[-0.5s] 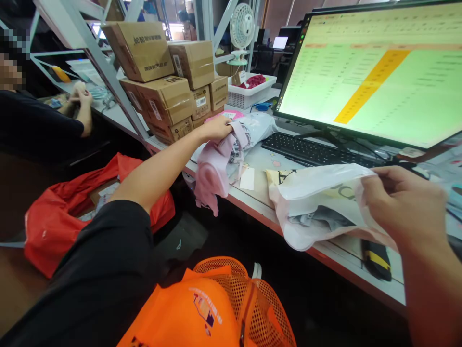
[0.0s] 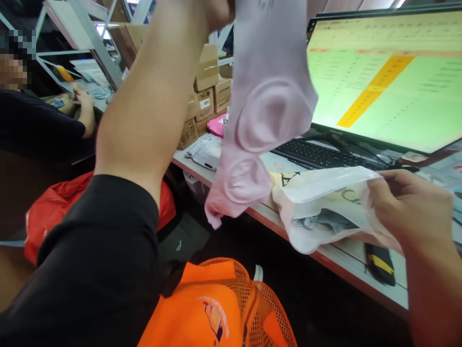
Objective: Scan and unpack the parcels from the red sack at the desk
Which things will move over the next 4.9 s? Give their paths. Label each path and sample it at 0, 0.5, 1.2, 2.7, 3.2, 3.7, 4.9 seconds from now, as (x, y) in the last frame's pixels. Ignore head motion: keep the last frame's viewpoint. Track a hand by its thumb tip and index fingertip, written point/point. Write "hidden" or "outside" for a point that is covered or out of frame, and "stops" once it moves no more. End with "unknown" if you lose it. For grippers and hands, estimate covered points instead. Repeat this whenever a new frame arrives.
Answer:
pale pink bra: (252, 129) (323, 47) (261, 172) (261, 145) (343, 209) (323, 204) (329, 191)
white translucent garment bag: (328, 206) (327, 207) (327, 209) (320, 217) (330, 208) (341, 199) (358, 222)
right hand: (369, 182)/(369, 181) (369, 179)/(366, 182) (367, 186)/(363, 185) (369, 189)/(362, 195) unknown

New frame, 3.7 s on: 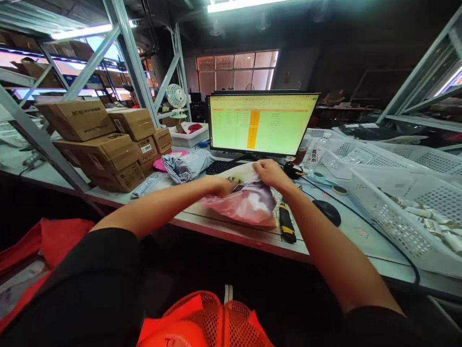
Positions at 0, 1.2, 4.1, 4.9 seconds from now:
pale pink bra: (242, 200) (234, 189) hidden hidden
white translucent garment bag: (244, 193) (251, 203) hidden hidden
left hand: (246, 191)/(246, 178) (250, 203)/(250, 203) (229, 172)/(230, 169) (225, 176)/(221, 169)
right hand: (253, 164)/(258, 173) (242, 183)/(242, 186) unknown

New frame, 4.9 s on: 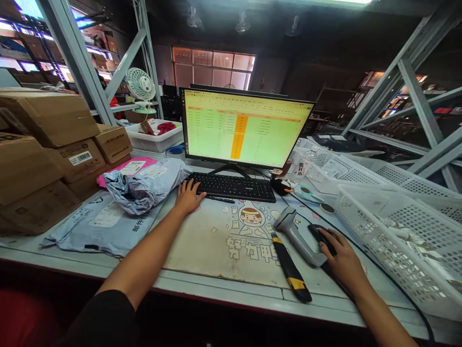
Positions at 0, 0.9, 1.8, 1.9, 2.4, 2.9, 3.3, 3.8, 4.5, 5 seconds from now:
black computer mouse: (322, 238) (320, 238) (319, 236) (319, 235) (319, 237) (320, 238) (314, 233) (321, 235) stops
right hand: (320, 240)/(317, 228) (319, 240)/(316, 227) (312, 236)/(312, 225) (313, 236)/(313, 226) (314, 239)/(313, 227) (313, 239)/(312, 227) (315, 236)/(314, 226) stops

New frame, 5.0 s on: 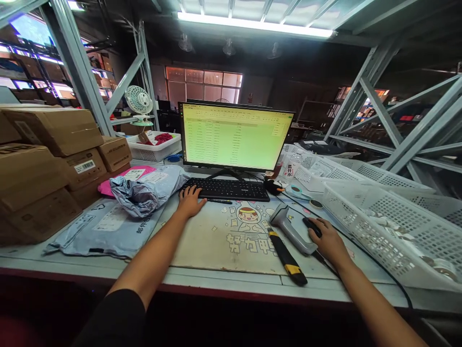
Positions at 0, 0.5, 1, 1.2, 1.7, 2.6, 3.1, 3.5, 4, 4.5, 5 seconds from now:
left hand: (204, 198)/(201, 189) (205, 198)/(200, 189) (205, 198)/(201, 189) (205, 198)/(201, 189) (207, 200)/(204, 190) (233, 197)/(230, 186) (245, 194)/(239, 183) (239, 191)/(234, 182) (201, 192)/(197, 184) (200, 195)/(196, 186) (200, 196)/(196, 186)

